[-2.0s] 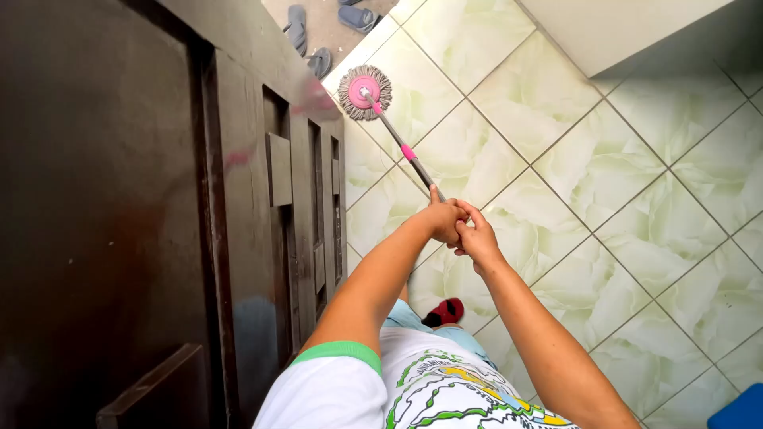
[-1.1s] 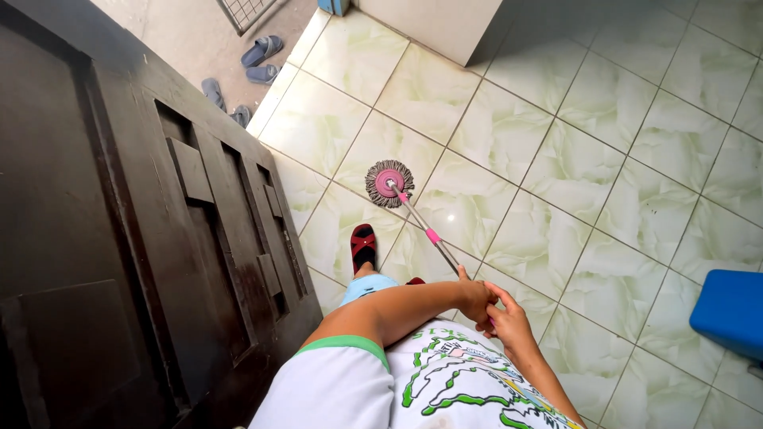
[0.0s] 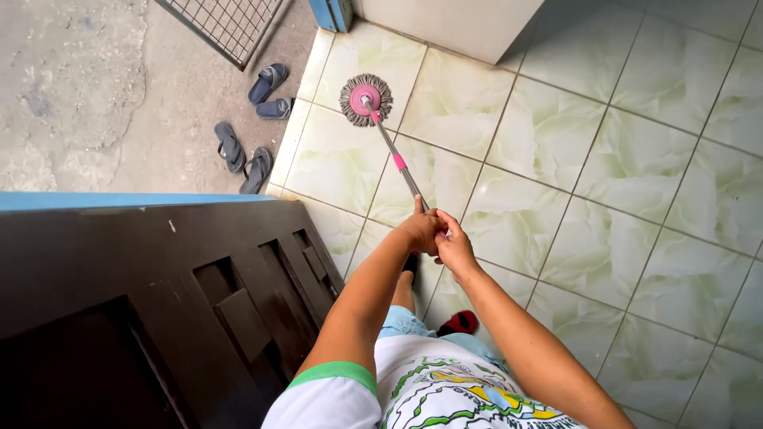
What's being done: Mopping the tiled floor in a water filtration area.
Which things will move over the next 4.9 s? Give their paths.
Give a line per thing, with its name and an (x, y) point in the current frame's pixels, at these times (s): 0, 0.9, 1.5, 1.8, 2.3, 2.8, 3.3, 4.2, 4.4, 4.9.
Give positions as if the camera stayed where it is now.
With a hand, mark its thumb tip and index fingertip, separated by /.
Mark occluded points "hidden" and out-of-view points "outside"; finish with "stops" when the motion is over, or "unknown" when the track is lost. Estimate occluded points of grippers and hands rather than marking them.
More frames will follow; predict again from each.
pink spin mop: (399, 162) (509, 302) (539, 245) (560, 186) (560, 195) (551, 325) (566, 279) (617, 115) (637, 157) (579, 274)
left hand: (438, 251)/(441, 238) (529, 426)/(534, 402) (532, 347)/(540, 334) (538, 281)/(551, 277) (554, 305)/(552, 287) outside (546, 384)/(542, 365) (568, 216)/(570, 213) (579, 256)/(579, 246) (539, 344)/(549, 344)
right hand: (437, 235)/(438, 213) (545, 403)/(551, 381) (553, 332)/(561, 310) (567, 266)/(574, 247) (570, 286)/(577, 269) outside/(565, 416) (572, 368)/(580, 352) (593, 202)/(605, 188) (602, 244)/(615, 231) (550, 333)/(564, 325)

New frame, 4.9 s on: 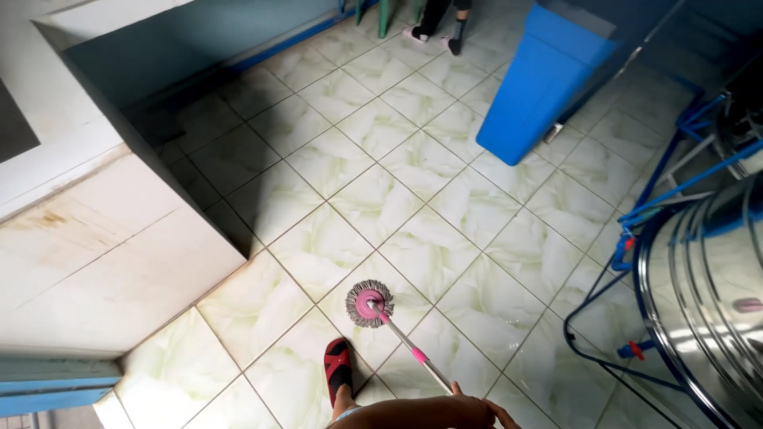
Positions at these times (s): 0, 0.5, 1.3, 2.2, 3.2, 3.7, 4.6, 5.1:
pink spin mop: (418, 355) (402, 332) (353, 219) (449, 299) (386, 192) (398, 219) (347, 161) (319, 134)
left hand: outside/(480, 417) (452, 407)/(463, 396) (393, 290)/(395, 284) (524, 386)/(517, 385) (436, 247)/(436, 242) (464, 268)/(463, 265) (394, 191)/(397, 192) (362, 161)/(369, 159)
right hand: (473, 408)/(469, 388) (455, 391)/(449, 370) (390, 261)/(384, 245) (521, 358)/(515, 339) (426, 216)/(419, 207) (456, 241)/(447, 233) (386, 171)/(381, 169) (354, 142)/(350, 140)

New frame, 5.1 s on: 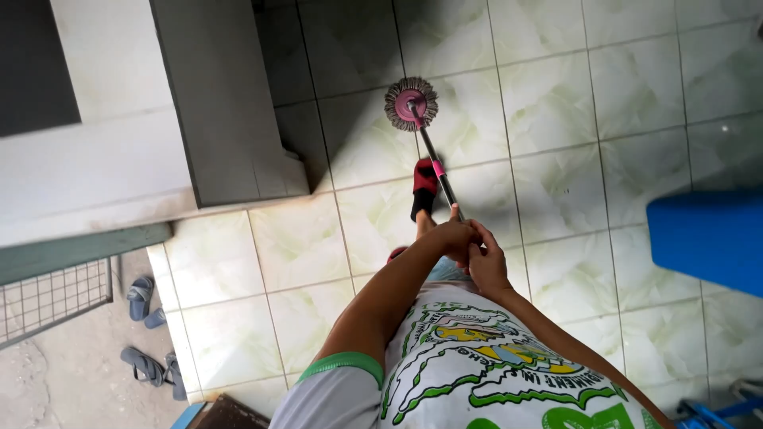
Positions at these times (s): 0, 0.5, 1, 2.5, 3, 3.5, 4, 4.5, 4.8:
pink spin mop: (438, 168) (413, 76) outside (417, 126) (406, 42) (386, 110) (402, 223) (373, 135) (344, 64)
left hand: (462, 265)/(474, 256) (436, 168)/(453, 157) (417, 92)/(434, 80) (454, 228)/(451, 220) (435, 140)/(446, 127) (415, 212)/(428, 193) (449, 344)/(450, 320) (409, 240)/(415, 220) (381, 162)/(383, 149)
right hand: (470, 243)/(469, 222) (444, 138)/(443, 120) (422, 54)/(424, 37) (460, 202)/(462, 183) (440, 110)/(438, 95) (421, 186)/(420, 163) (458, 314)/(458, 291) (412, 209)/(412, 189) (379, 123)/(375, 105)

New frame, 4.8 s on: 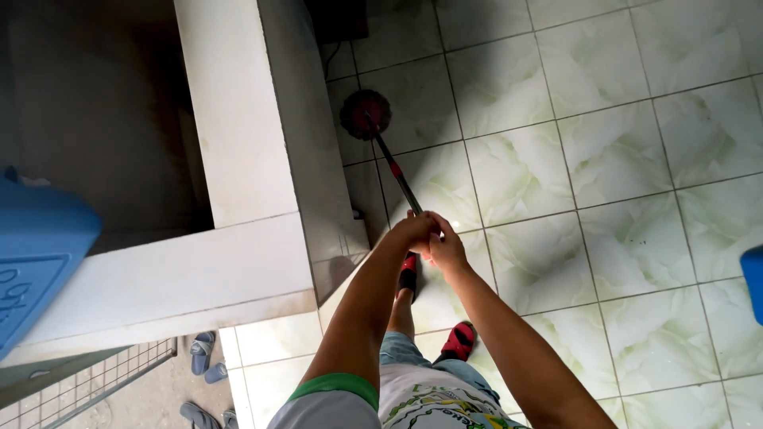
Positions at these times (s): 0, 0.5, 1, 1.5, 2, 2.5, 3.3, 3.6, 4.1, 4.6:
pink spin mop: (396, 170) (452, 231) (516, 310) (501, 228) (486, 154) (486, 134) (483, 21) outside (526, 79) (550, 131)
left hand: (434, 262)/(435, 245) (506, 337)/(503, 318) outside/(561, 399) (533, 332)/(531, 321) (508, 265)/(517, 252) (511, 240)/(515, 227) (510, 138)/(513, 126) (513, 93)/(514, 79) (573, 202)/(569, 183) (597, 250)/(594, 231)
right hand: (433, 236)/(429, 215) (512, 316)/(510, 294) (571, 419)/(575, 393) (544, 315)/(543, 290) (519, 237)/(521, 215) (522, 210)/(523, 190) (518, 93)/(523, 75) (517, 55)/(526, 34) (580, 163)/(585, 148) (608, 214)/(612, 195)

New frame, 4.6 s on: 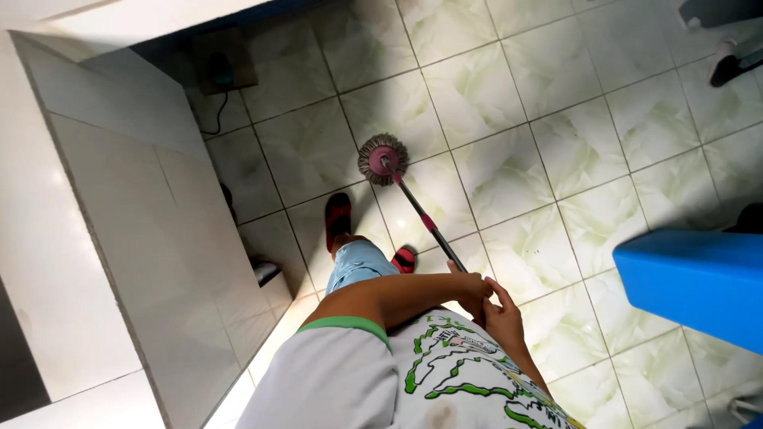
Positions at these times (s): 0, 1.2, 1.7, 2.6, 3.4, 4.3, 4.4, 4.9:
pink spin mop: (428, 223) (401, 98) (468, 212) (421, 70) (429, 152) (447, 204) (451, 190) (470, 138)
left hand: (482, 329)/(480, 306) (447, 199)/(446, 181) (520, 326)/(515, 303) (437, 166)/(436, 153) (430, 260)/(431, 242) (422, 304)/(429, 293) (422, 291)/(430, 279) (437, 234)/(448, 223)
right hand: (482, 299)/(485, 278) (447, 169)/(447, 161) (527, 298)/(524, 284) (448, 133)/(455, 128) (446, 232)/(453, 224) (443, 288)/(454, 275) (444, 270)/(455, 262) (466, 204)/(475, 202)

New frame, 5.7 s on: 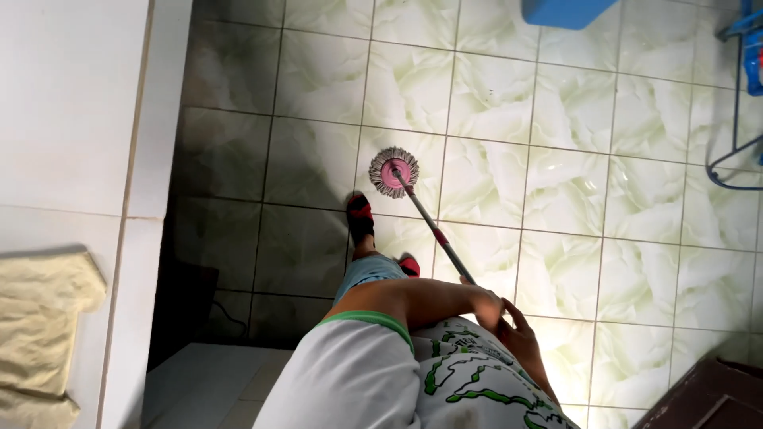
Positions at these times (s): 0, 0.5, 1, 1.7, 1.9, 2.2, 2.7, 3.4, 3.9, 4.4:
pink spin mop: (440, 236) (456, 162) (429, 98) (476, 188) (478, 202) (493, 159) (496, 109) (516, 117) (501, 172) (458, 130)
left hand: (495, 344)/(498, 317) (508, 257)/(499, 242) (461, 193)/(459, 178) (495, 297)/(485, 281) (488, 306)/(492, 287) (486, 261)/(485, 256) (501, 208)/(496, 202) (510, 219)/(510, 202) (490, 282)/(491, 259) (449, 223)/(470, 201)
right hand: (499, 319)/(504, 304) (502, 227)/(509, 215) (462, 161)/(470, 151) (510, 265)/(516, 256) (502, 277)/(506, 266) (503, 231)/(507, 220) (510, 172)/(511, 163) (527, 192)/(533, 184) (509, 257)/(517, 249) (463, 199)/(469, 184)

